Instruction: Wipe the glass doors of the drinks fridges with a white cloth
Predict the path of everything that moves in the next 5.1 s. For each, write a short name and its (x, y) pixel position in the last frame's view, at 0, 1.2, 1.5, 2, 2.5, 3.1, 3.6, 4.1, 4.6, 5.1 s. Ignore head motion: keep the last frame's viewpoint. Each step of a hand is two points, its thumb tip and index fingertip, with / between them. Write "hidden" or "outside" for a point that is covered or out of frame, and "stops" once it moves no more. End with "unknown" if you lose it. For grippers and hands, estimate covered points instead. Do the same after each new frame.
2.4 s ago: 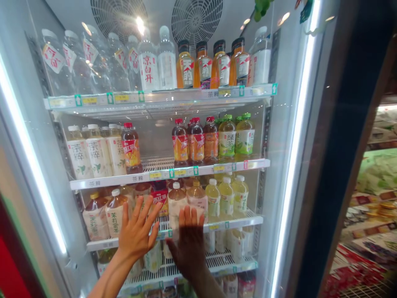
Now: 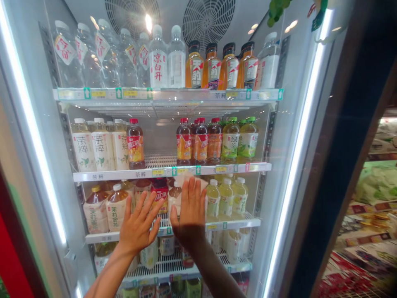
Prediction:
white cloth: (189, 187) (242, 221) (266, 196) (281, 214) (287, 194) (276, 204) (220, 189) (175, 157) (141, 137) (118, 166)
left hand: (160, 217)/(163, 201) (205, 239)/(212, 221) (244, 217)/(246, 200) (264, 216)/(271, 194) (272, 212)/(278, 192) (260, 206)/(270, 185) (208, 194)/(217, 174) (151, 181)/(156, 159) (122, 181)/(116, 159) (100, 187)/(93, 165)
right hand: (176, 211)/(186, 191) (224, 220)/(241, 208) (246, 207)/(266, 190) (263, 219)/(281, 198) (271, 217)/(290, 197) (261, 220)/(280, 198) (209, 205)/(223, 179) (158, 188)/(166, 156) (122, 180)/(129, 145) (107, 193)/(106, 159)

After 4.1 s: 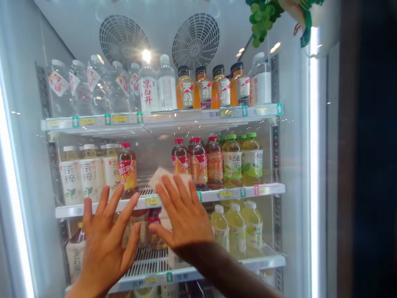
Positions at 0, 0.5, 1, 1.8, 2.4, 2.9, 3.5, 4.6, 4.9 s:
white cloth: (167, 189) (126, 168) (99, 204) (184, 185) (255, 175) (293, 156) (263, 181) (77, 104) (42, 110)
left hand: (138, 222)/(139, 198) (102, 224)/(90, 202) (78, 230)/(65, 208) (131, 226)/(124, 201) (211, 207)/(222, 183) (249, 209)/(264, 181) (230, 218)/(244, 191) (53, 182)/(54, 154) (11, 200)/(10, 170)
right hand: (148, 229)/(155, 190) (102, 223)/(112, 178) (84, 239)/(85, 197) (160, 219)/(174, 180) (228, 205)/(248, 169) (265, 195)/(290, 159) (242, 212)/(264, 171) (72, 164)/(63, 113) (41, 166)/(13, 120)

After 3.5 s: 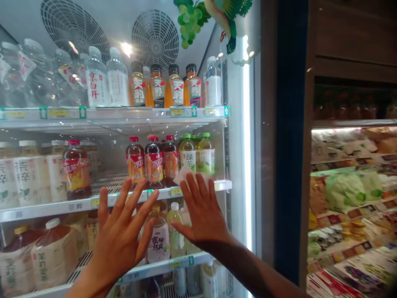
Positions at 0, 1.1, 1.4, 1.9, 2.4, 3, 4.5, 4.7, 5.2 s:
white cloth: (189, 180) outside outside outside (35, 184) (77, 213) (79, 222) (75, 225) (34, 265)
left hand: (155, 217)/(159, 191) outside outside outside (72, 204)/(56, 176) (110, 232)/(110, 210) (117, 235)/(101, 209) (115, 238)/(96, 211) (85, 256)/(62, 229)
right hand: (172, 211)/(186, 172) outside outside outside (132, 216)/(123, 198) (135, 226)/(124, 204) (137, 229)/(126, 208) (137, 230)/(125, 208) (103, 229)/(103, 205)

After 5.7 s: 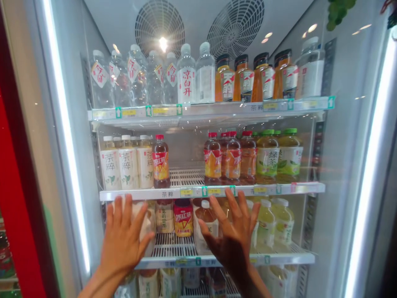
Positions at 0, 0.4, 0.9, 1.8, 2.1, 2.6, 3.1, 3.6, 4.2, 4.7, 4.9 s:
white cloth: (133, 219) (124, 222) (151, 191) (261, 219) (250, 161) (240, 236) (208, 268) (129, 227) (114, 259) (142, 250) (180, 222)
left hand: (154, 226)/(144, 200) (153, 236)/(144, 211) (181, 220)/(171, 193) (278, 236)/(300, 205) (272, 209)/(292, 179) (259, 257)/(275, 232) (219, 268)/(233, 252) (159, 241)/(154, 222) (131, 252)/(128, 237) (156, 254)/(160, 237) (183, 234)/(198, 220)
right hand: (202, 216)/(210, 198) (202, 215)/(210, 201) (205, 217)/(211, 201) (303, 206)/(319, 188) (297, 206)/(320, 188) (296, 207)/(315, 190) (246, 253)/(243, 237) (204, 255)/(203, 240) (203, 250)/(204, 240) (206, 251)/(203, 239) (209, 264)/(213, 252)

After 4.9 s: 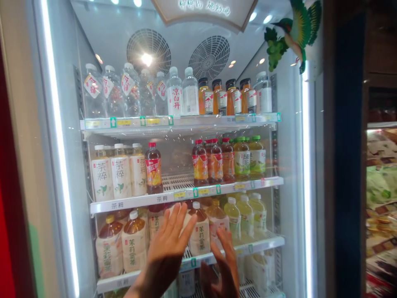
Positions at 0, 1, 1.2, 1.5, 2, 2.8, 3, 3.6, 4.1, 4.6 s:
white cloth: (179, 222) (252, 169) (188, 215) (218, 128) (141, 172) (205, 155) (281, 101) (253, 170) (236, 171) (175, 166)
left hand: (182, 233)/(195, 217) (157, 234)/(162, 206) (158, 214)/(161, 189) (147, 205)/(148, 181) (112, 186)/(114, 161) (173, 181)/(185, 158) (198, 175)/(214, 152) (230, 196)/(233, 169) (206, 204)/(210, 178) (134, 218)/(134, 192)
right hand: (207, 256)/(211, 242) (234, 189)/(248, 161) (189, 226)/(183, 190) (195, 168)/(203, 131) (147, 188)/(133, 144) (209, 168)/(209, 129) (256, 129)/(266, 99) (256, 177)/(262, 142) (234, 187)/(233, 148) (168, 207)/(161, 167)

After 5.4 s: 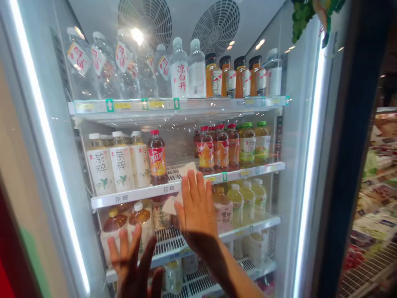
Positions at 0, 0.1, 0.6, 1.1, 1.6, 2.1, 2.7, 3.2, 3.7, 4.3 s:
white cloth: (182, 189) (189, 192) (245, 212) (281, 219) hidden hidden (237, 237) (146, 257) (125, 204) (79, 279)
left hand: (152, 257)/(152, 238) (169, 265)/(171, 248) (217, 243)/(234, 226) (239, 240)/(250, 222) (242, 239)/(252, 223) (240, 241)/(251, 224) (171, 274)/(180, 261) (129, 277)/(132, 263) (112, 279)/(102, 276) outside
right hand: (178, 209)/(183, 188) (185, 212)/(192, 191) (231, 220)/(244, 200) (263, 222)/(279, 205) (285, 211)/(306, 197) (270, 212)/(292, 196) (235, 240)/(232, 225) (159, 248)/(132, 244) (126, 240)/(105, 225) (94, 262)/(69, 255)

